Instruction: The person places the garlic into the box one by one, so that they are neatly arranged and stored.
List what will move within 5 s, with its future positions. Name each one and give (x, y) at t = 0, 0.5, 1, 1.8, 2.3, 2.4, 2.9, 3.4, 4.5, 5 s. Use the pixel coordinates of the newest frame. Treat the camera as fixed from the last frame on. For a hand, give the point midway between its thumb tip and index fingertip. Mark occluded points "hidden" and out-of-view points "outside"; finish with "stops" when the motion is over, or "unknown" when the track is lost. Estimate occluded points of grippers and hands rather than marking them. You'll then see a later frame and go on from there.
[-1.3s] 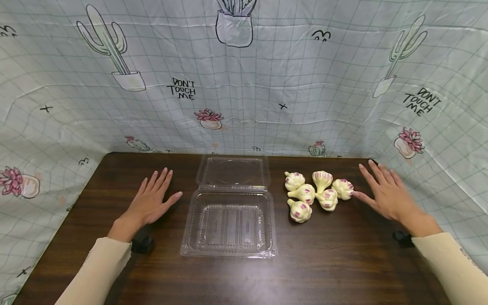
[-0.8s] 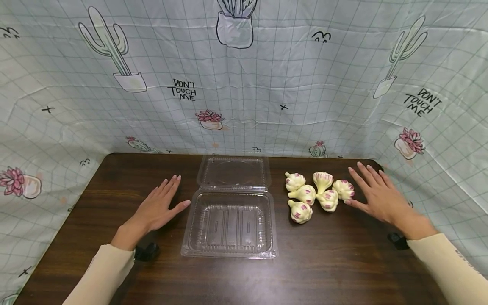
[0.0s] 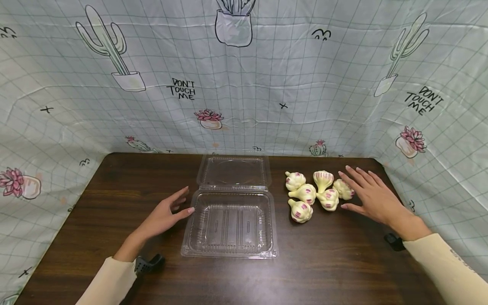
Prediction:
white garlic bulb with purple marks: (344, 189) (344, 189) (345, 189) (350, 192) (352, 192) (352, 192) (354, 195) (358, 190) (313, 188) (285, 196)
right hand: (341, 188) (342, 190) (342, 190) (349, 193) (345, 194) (344, 191) (348, 192) (352, 189) (309, 184) (280, 194)

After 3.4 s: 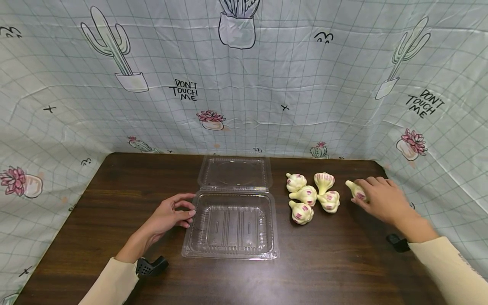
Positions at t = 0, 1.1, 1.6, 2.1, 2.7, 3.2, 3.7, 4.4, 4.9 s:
white garlic bulb with purple marks: (359, 192) (314, 189) (286, 197) (260, 203) (240, 206) (227, 208) (219, 212) (216, 215) (214, 216)
right hand: (353, 191) (310, 185) (281, 195) (258, 202) (239, 206) (228, 207) (218, 211) (216, 215) (215, 215)

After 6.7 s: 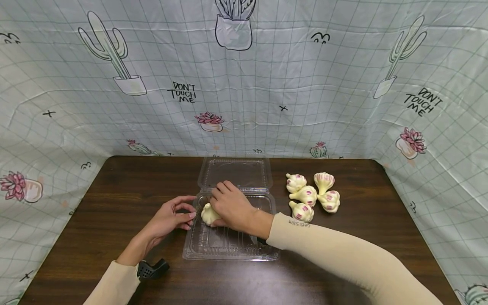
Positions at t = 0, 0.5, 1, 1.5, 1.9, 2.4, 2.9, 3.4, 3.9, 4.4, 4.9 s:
right hand: (216, 212) (219, 212) (244, 194) (281, 190) (298, 198) (298, 207) (297, 212) (298, 214) (303, 219) stops

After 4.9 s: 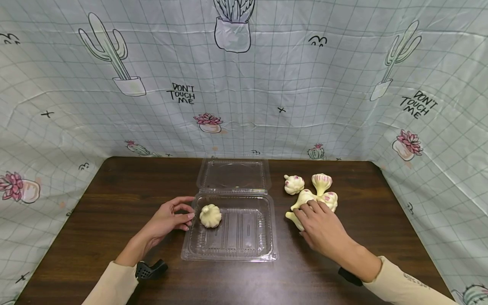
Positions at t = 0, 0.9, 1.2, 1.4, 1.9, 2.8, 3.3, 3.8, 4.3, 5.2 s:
white garlic bulb with purple marks: (299, 220) (293, 211) (288, 209) (284, 208) (270, 209) (249, 217) (241, 223) (231, 231) (217, 241) (209, 241)
right hand: (300, 220) (291, 208) (285, 207) (281, 206) (268, 208) (247, 215) (238, 222) (229, 228) (217, 238) (210, 239)

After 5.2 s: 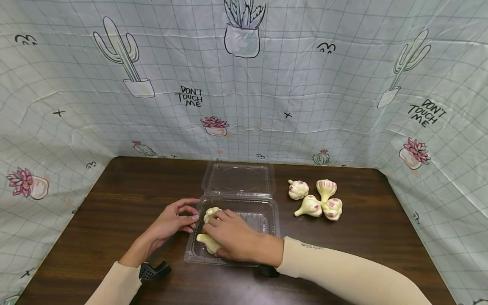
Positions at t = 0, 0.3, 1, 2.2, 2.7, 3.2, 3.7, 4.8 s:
right hand: (213, 242) (211, 242) (217, 240) (233, 226) (270, 208) (298, 206) (307, 208) (310, 202)

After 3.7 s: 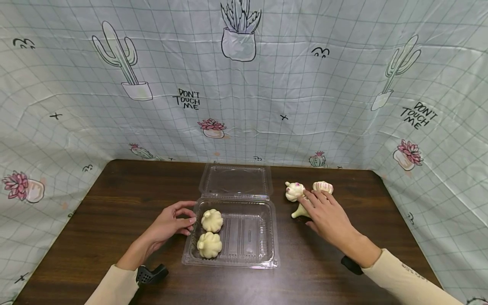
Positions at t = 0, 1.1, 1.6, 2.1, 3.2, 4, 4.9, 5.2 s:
white garlic bulb with purple marks: (304, 209) (304, 209) (304, 209) (299, 209) (258, 214) (238, 220) (233, 224) (233, 223)
right hand: (303, 209) (307, 204) (306, 206) (299, 206) (257, 213) (239, 219) (235, 224) (236, 223)

